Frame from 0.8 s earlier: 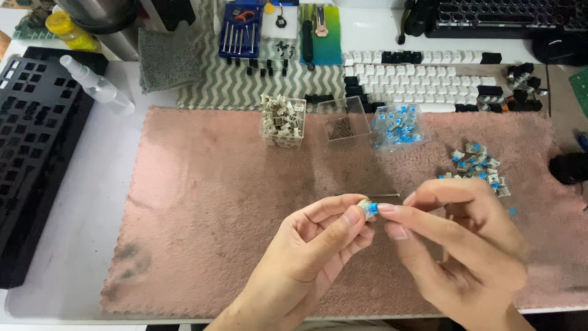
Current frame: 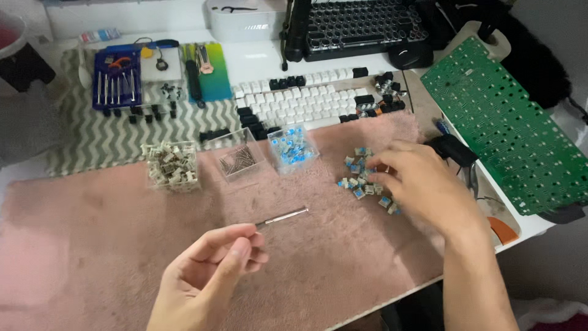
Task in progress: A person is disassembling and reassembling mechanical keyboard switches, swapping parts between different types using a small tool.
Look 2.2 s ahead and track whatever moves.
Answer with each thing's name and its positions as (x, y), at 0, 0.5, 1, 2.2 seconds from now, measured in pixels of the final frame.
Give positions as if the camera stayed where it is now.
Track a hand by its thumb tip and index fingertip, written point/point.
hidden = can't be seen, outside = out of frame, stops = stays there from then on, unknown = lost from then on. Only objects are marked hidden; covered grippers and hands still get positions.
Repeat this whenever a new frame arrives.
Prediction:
left hand: (242, 246)/(254, 229) (199, 223)/(216, 212) (221, 228)/(232, 217) (249, 243)/(245, 229)
right hand: (369, 173)/(365, 166) (324, 147)/(317, 137) (298, 141)/(301, 143) (291, 151)/(293, 150)

